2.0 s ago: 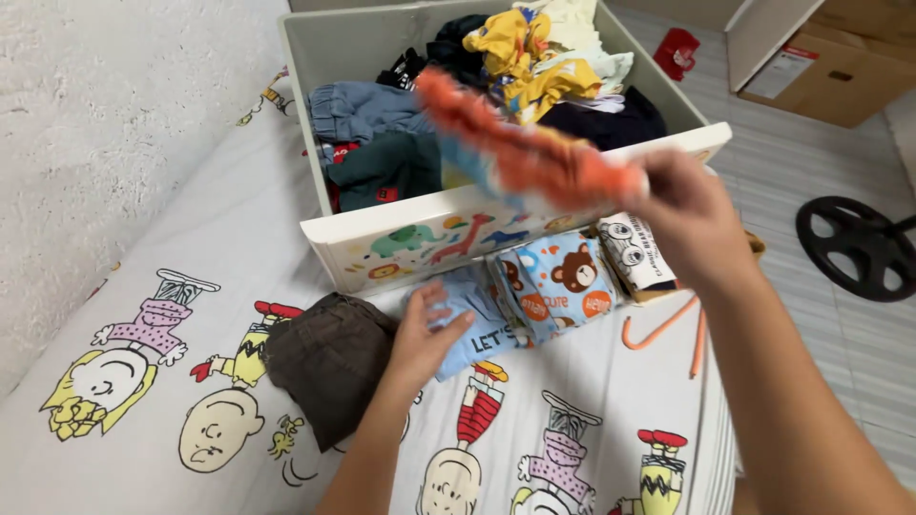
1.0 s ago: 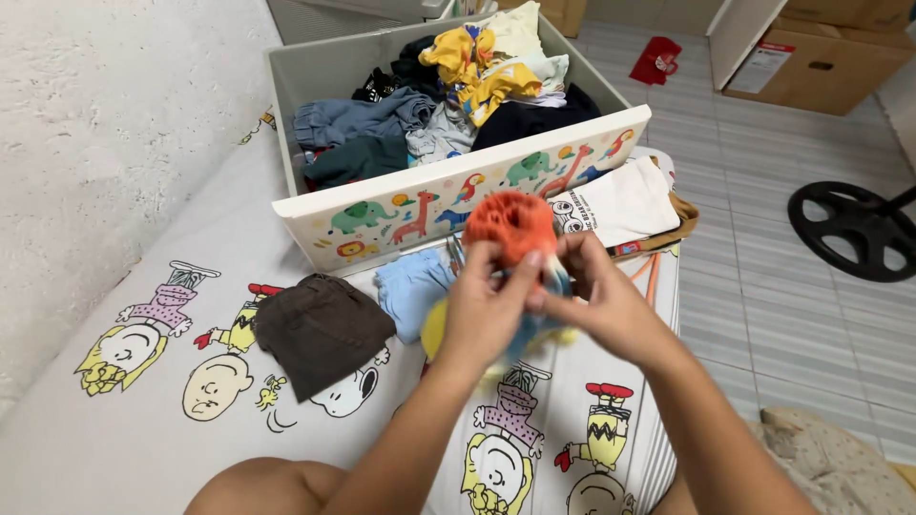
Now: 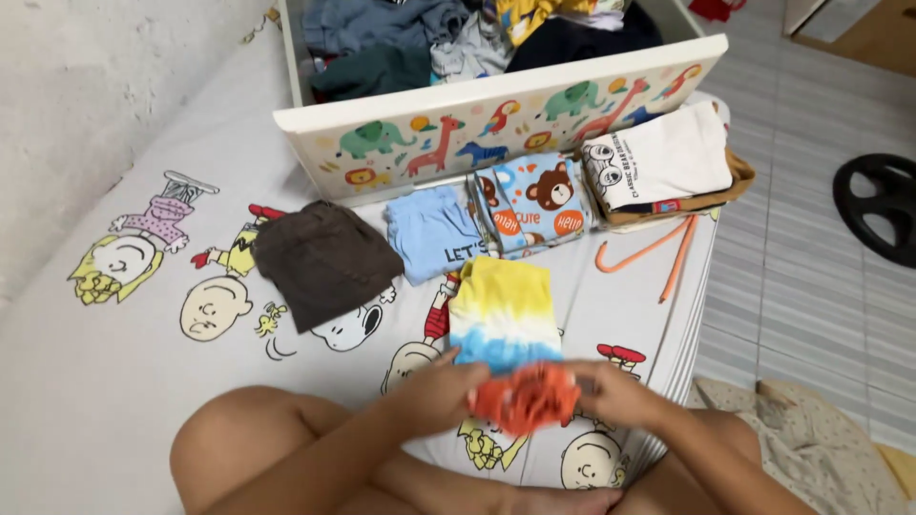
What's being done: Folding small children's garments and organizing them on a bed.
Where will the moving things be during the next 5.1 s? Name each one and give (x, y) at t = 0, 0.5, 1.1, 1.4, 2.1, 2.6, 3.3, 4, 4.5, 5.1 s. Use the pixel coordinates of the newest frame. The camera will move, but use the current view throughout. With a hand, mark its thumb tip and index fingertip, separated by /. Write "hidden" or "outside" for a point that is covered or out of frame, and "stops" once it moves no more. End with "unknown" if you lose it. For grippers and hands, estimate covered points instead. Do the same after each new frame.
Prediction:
orange, blue and yellow tie-dye shorts: (508, 340) (504, 297) (358, 237) (332, 243) (310, 258) stops
dark green shorts: (369, 73) (369, 73) (369, 73) (369, 73) (369, 73) (356, 81) outside (514, 305) (546, 313) (353, 201)
left hand: (473, 404)/(477, 390) (474, 277)/(460, 277) (316, 219)/(322, 238) (336, 259)/(313, 214) (382, 260)/(340, 212) (376, 249)/(325, 198) (385, 252)/(337, 200) (428, 292)/(432, 274) (570, 380)/(565, 328) (218, 169)/(175, 136)
right hand: (568, 401)/(540, 372) (538, 271)/(549, 288) (411, 208)/(417, 224) (357, 213)/(370, 219) (382, 92)/(378, 91) (377, 73)/(385, 77) outside (619, 300)/(578, 306) (624, 308)/(571, 308) (403, 229)/(367, 211)

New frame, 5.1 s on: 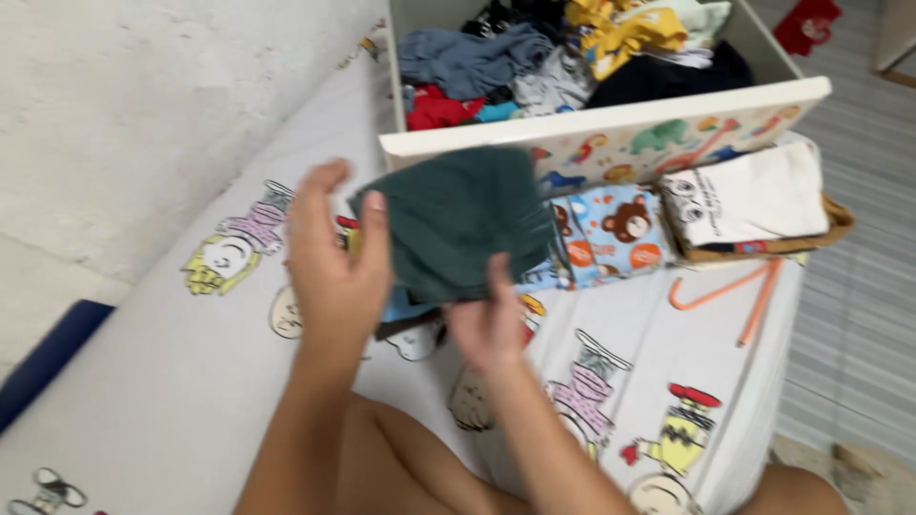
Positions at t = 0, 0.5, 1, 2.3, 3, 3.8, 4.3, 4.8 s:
dark green shorts: (455, 226) (417, 268) (404, 253) stops
blue denim shorts: (472, 60) (472, 60) (472, 60) (475, 53) (627, 160) (598, 368) (590, 369) (591, 331)
left hand: (372, 196)/(341, 167) (462, 272)/(426, 225) (456, 303)/(418, 229) (474, 214)/(436, 172) (586, 162)/(552, 104) (575, 476)/(591, 457) (592, 478)/(601, 444) (589, 295)/(563, 273)
right hand: (501, 255)/(466, 236) (448, 311)/(444, 312) (425, 264)/(441, 226) (459, 81)/(453, 80) (711, 49)/outside (664, 453)/(633, 423) (621, 364)/(619, 342) (627, 327)/(609, 338)

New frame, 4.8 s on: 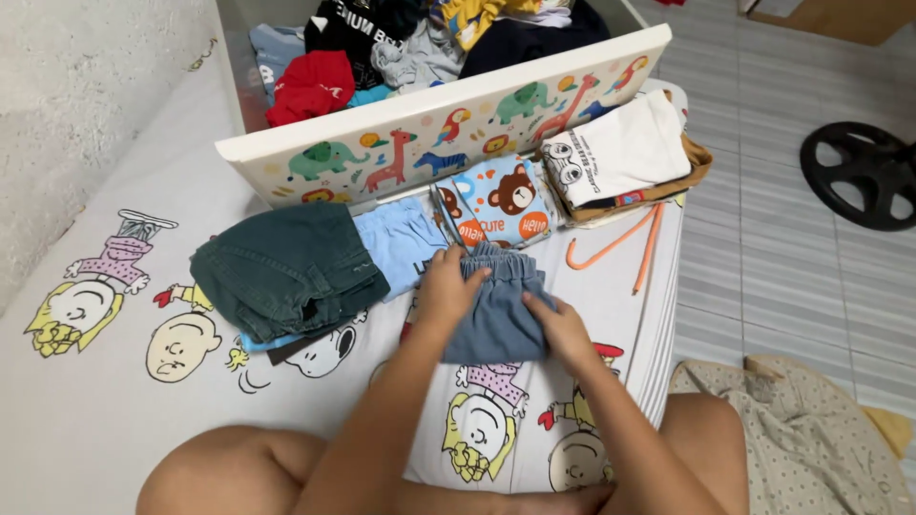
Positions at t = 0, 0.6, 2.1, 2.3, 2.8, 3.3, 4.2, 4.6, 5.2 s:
blue denim shorts: (497, 305) (344, 254) (292, 268) stops
pale gray printed baby shorts: (417, 57) (417, 57) (417, 57) (426, 53) outside (422, 198) (467, 243) (486, 257) (488, 356)
left hand: (489, 269)/(463, 252) (299, 233)/(294, 250) (367, 253)/(313, 206) (369, 254)/(315, 208) (366, 245)/(314, 200) (419, 88)/(355, 3) (477, 136)/(473, 126) (456, 172)/(450, 164) (486, 458)/(495, 442)
right hand: (528, 294)/(519, 306) (391, 209)/(387, 209) (391, 67)/(390, 51) (401, 98)/(406, 63) outside (445, 99)/(431, 55) (524, 193)/(487, 155) (505, 209)/(513, 184) (537, 446)/(522, 425)

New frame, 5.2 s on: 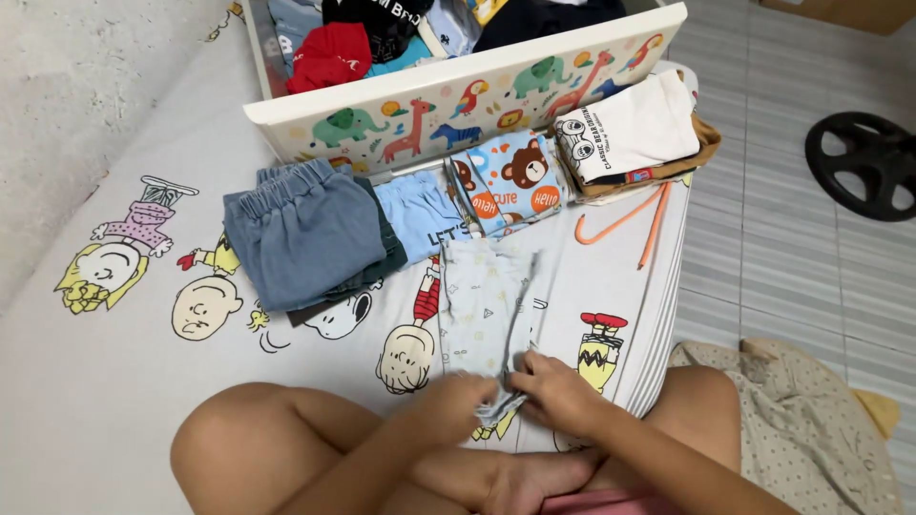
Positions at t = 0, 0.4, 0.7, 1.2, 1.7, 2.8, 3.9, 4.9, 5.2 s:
pale gray printed baby shorts: (484, 322) (489, 331) (487, 335) (488, 286) (442, 237) (390, 206) stops
yellow patterned pants: outside outside outside outside outside outside (504, 250) (517, 215) (531, 232)
left hand: (479, 417)/(488, 403) (451, 280)/(436, 281) (472, 278)/(466, 267) (456, 272)/(450, 277) (381, 270)/(375, 247) (456, 225)/(421, 190) (495, 178)/(502, 168) (505, 119)/(487, 86) (554, 115)/(536, 118)
right hand: (527, 408)/(513, 388) (517, 432)/(485, 392) (511, 420)/(494, 400) (495, 271)/(524, 269) (444, 231)/(450, 204) (461, 31)/(469, 22) (564, 254)/(567, 231) (649, 112)/(647, 130) (644, 80)/(627, 81)

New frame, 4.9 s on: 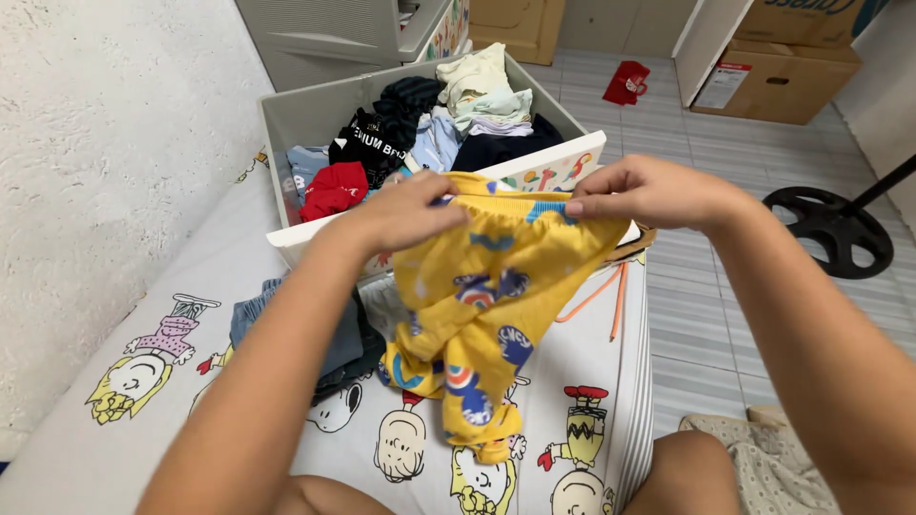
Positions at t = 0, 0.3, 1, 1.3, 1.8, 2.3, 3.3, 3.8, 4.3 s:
yellow patterned pants: (484, 300) (494, 313) (462, 273) (462, 325) (479, 288) (512, 231) (538, 318) (530, 385) (515, 373)
left hand: (467, 227)/(454, 202) (499, 223)/(490, 224) (389, 84)/(342, 116) (475, 198)/(492, 167) (404, 305)/(416, 362) (430, 201)/(452, 196) (536, 245)/(535, 231) (433, 402)/(429, 374) (385, 388)/(378, 377)
right hand: (574, 213)/(578, 224) (560, 194)/(553, 193) (596, 177)/(620, 154) (534, 195)/(518, 129) (538, 142)/(521, 127) (649, 54)/(641, 39) (763, 258)/(744, 264) (686, 319)/(697, 295) (559, 303)/(557, 293)

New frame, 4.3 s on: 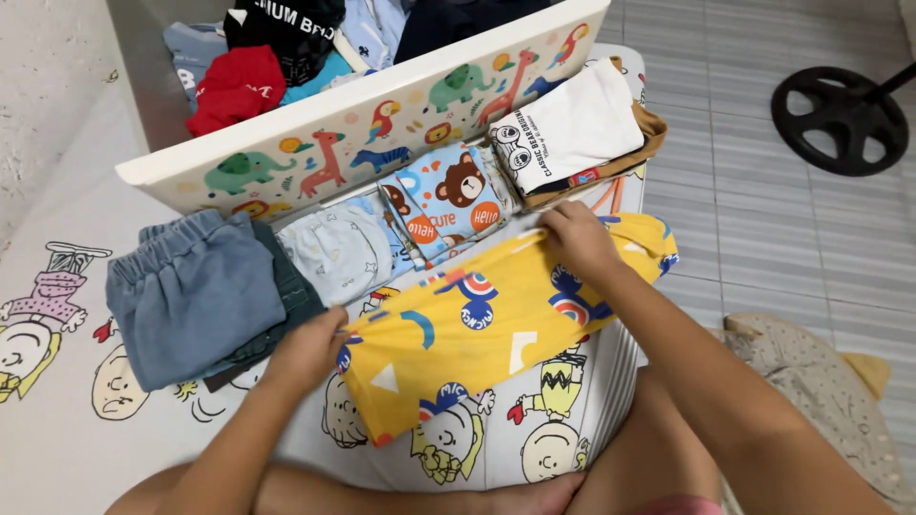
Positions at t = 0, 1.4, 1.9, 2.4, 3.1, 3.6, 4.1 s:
yellow patterned pants: (494, 318) (483, 286) (500, 289) (468, 307) (455, 185) (444, 178) (450, 180)
left hand: (349, 335)/(341, 324) (445, 213)/(444, 217) (398, 275)/(413, 300) (457, 307)/(431, 304) (507, 186)/(492, 150) (502, 181)/(489, 144) (382, 81)/(359, 57)
right hand: (545, 233)/(543, 222) (470, 255)/(479, 242) (561, 242)/(564, 237) (485, 264)/(495, 238) (507, 194)/(498, 207) (513, 146)/(518, 142) (452, 57)/(472, 47)

